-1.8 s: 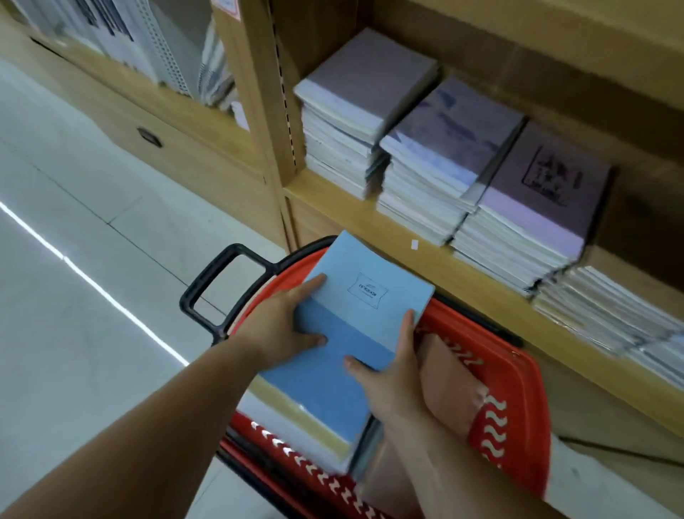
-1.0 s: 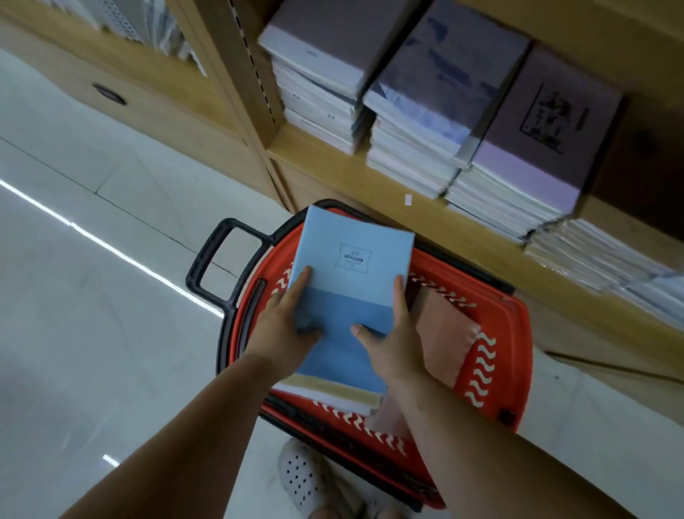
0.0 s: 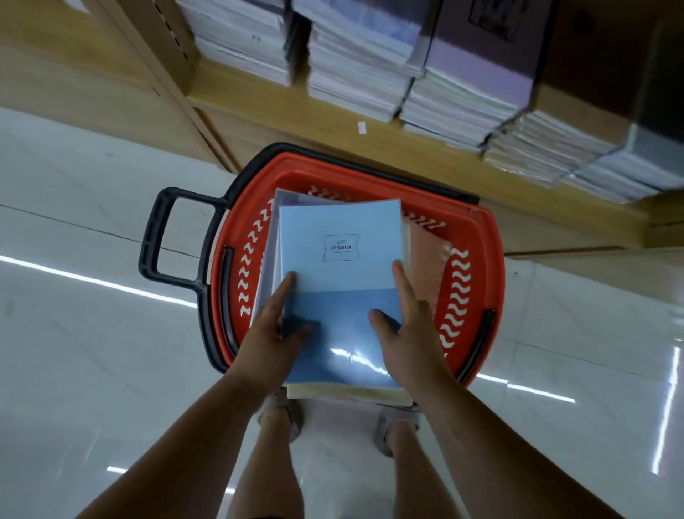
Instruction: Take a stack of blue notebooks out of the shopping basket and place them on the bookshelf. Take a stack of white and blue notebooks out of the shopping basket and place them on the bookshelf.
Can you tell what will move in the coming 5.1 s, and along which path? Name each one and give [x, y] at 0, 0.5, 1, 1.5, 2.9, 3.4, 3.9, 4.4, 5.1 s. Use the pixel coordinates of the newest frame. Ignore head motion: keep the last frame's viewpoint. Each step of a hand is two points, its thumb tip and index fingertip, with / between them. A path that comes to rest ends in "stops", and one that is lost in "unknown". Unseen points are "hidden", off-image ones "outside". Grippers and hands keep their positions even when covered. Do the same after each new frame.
stack of blue notebooks: [343, 296] [342, 318] [261, 314] outside outside outside outside outside outside
stack of white and blue notebooks: [269, 257] [269, 257] [269, 257] [269, 257] [269, 257] [269, 257] [269, 257] [269, 257] [323, 279]
left hand: [309, 328]/[294, 275] [292, 340]/[290, 289] unknown
right hand: [373, 307]/[398, 258] [380, 331]/[397, 268] unknown

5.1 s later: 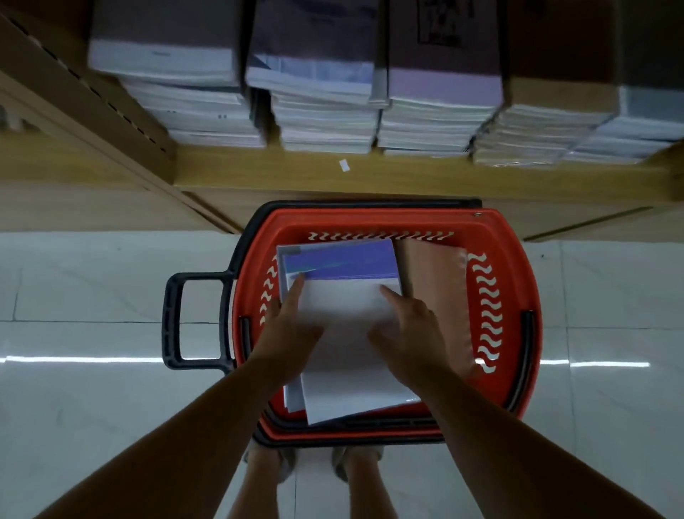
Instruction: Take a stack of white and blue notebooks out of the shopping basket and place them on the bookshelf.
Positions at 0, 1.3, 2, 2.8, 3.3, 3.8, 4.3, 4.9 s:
stack of white and blue notebooks: [344, 326] [340, 371] hidden outside outside outside outside outside
left hand: [335, 322]/[310, 267] [275, 450]/[297, 268] unknown
right hand: [371, 326]/[384, 284] [385, 383]/[407, 274] unknown

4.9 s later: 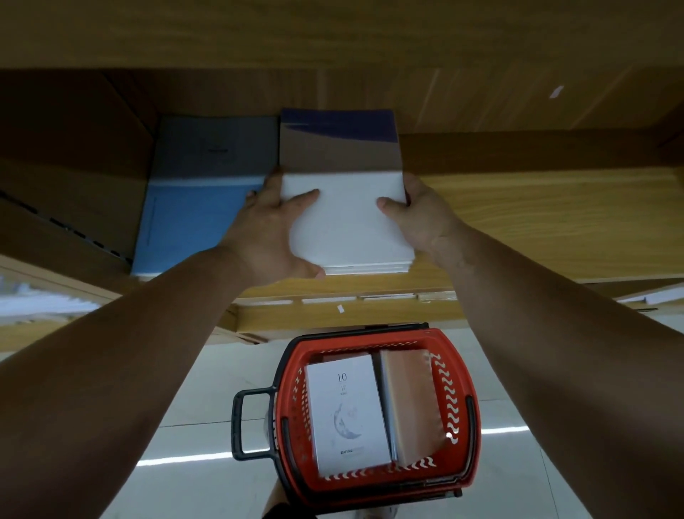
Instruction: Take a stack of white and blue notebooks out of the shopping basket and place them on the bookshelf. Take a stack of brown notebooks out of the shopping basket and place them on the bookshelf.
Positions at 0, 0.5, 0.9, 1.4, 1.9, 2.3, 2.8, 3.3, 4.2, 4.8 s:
stack of white and blue notebooks: [345, 189] [324, 200] stops
stack of brown notebooks: [413, 406] [413, 406] [413, 406] [418, 401] [417, 402] [418, 405] [352, 419] [345, 409] [379, 425] [580, 481]
left hand: [326, 272]/[311, 183] [379, 405]/[361, 362] [393, 426]/[377, 388] [432, 411]/[396, 376] [406, 401]/[393, 376] [407, 404]/[400, 369] [332, 427]/[322, 390] [332, 419]/[318, 387] [352, 437]/[342, 386] [491, 458]/[485, 363]
right hand: [378, 197]/[383, 177] [426, 369]/[430, 347] [416, 415]/[419, 397] [419, 398]/[415, 394] [409, 396]/[420, 375] [412, 394]/[422, 375] [356, 426]/[368, 392] [357, 415]/[366, 377] [394, 420]/[402, 376] [564, 445]/[590, 371]

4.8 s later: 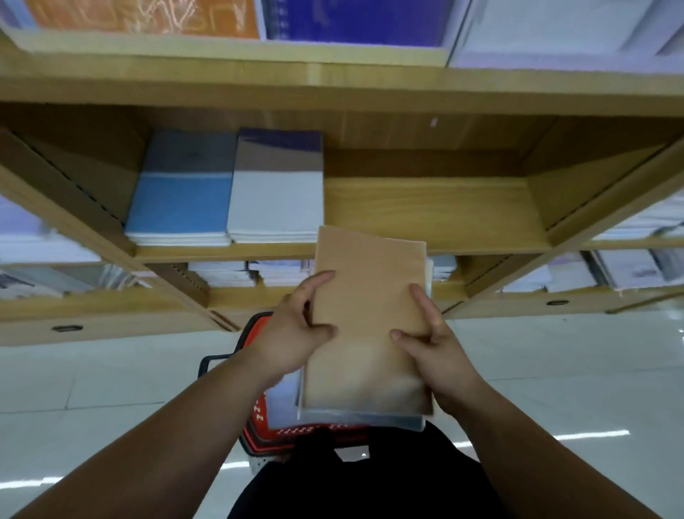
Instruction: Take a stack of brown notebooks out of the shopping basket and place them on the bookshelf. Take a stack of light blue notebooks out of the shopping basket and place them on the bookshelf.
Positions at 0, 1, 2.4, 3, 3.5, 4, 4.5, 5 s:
stack of brown notebooks: [368, 324] [368, 196] [365, 182] stops
left hand: [336, 329]/[336, 275] [352, 255]/[355, 243] [343, 228]/[335, 192] [338, 234]/[339, 195] [337, 280]/[328, 250] [335, 369]/[328, 343] [350, 370]/[345, 360] [347, 363]/[347, 353]
right hand: [392, 332]/[408, 286] [390, 190]/[393, 169] [379, 212]/[399, 175] [381, 243]/[408, 184] [371, 271]/[404, 228] [348, 364]/[356, 349] [355, 367]/[355, 361] [347, 363]/[356, 350]

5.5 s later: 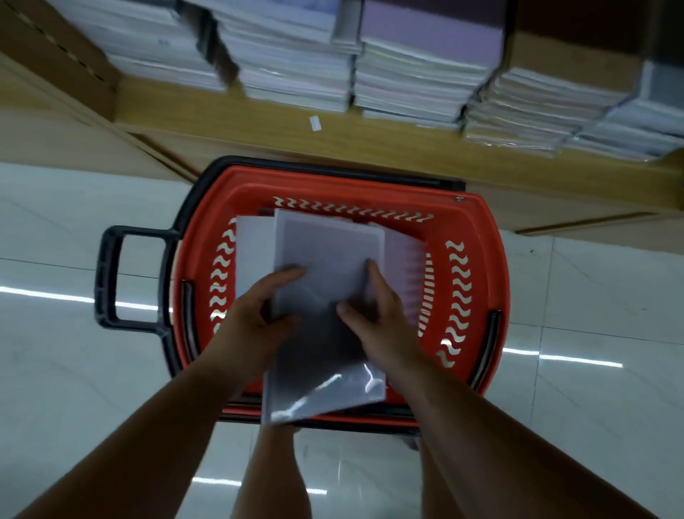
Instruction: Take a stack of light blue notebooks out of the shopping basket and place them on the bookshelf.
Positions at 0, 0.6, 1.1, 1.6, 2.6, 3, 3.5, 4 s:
stack of light blue-gray notebooks: [326, 312] [288, 293] [297, 297] [304, 301] hidden hidden hidden hidden
left hand: [290, 321]/[303, 273] [265, 298]/[257, 257] [266, 299]/[265, 259] [276, 311]/[274, 256] unknown
right hand: [336, 306]/[368, 259] [309, 299]/[321, 245] [317, 306]/[327, 249] [319, 311]/[328, 258] unknown

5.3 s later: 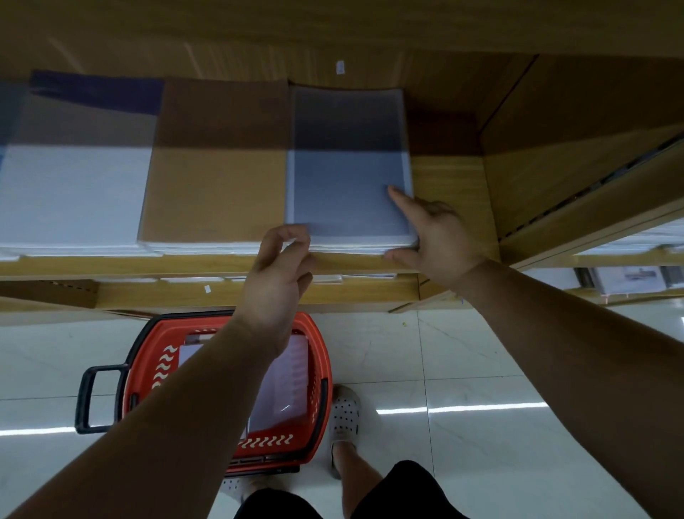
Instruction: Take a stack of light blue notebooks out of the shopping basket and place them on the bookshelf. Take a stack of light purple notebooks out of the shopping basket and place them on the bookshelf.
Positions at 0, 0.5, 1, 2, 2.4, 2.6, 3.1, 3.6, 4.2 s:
stack of light purple notebooks: [282, 385] [282, 385] [282, 385] [282, 385] [278, 375] [277, 376] [281, 378] [213, 398] [210, 389]
left hand: [307, 245]/[313, 235] [318, 261]/[309, 221] [313, 248]/[324, 199] unknown
right hand: [387, 254]/[396, 182] [385, 217]/[406, 172] [387, 197]/[402, 157] unknown

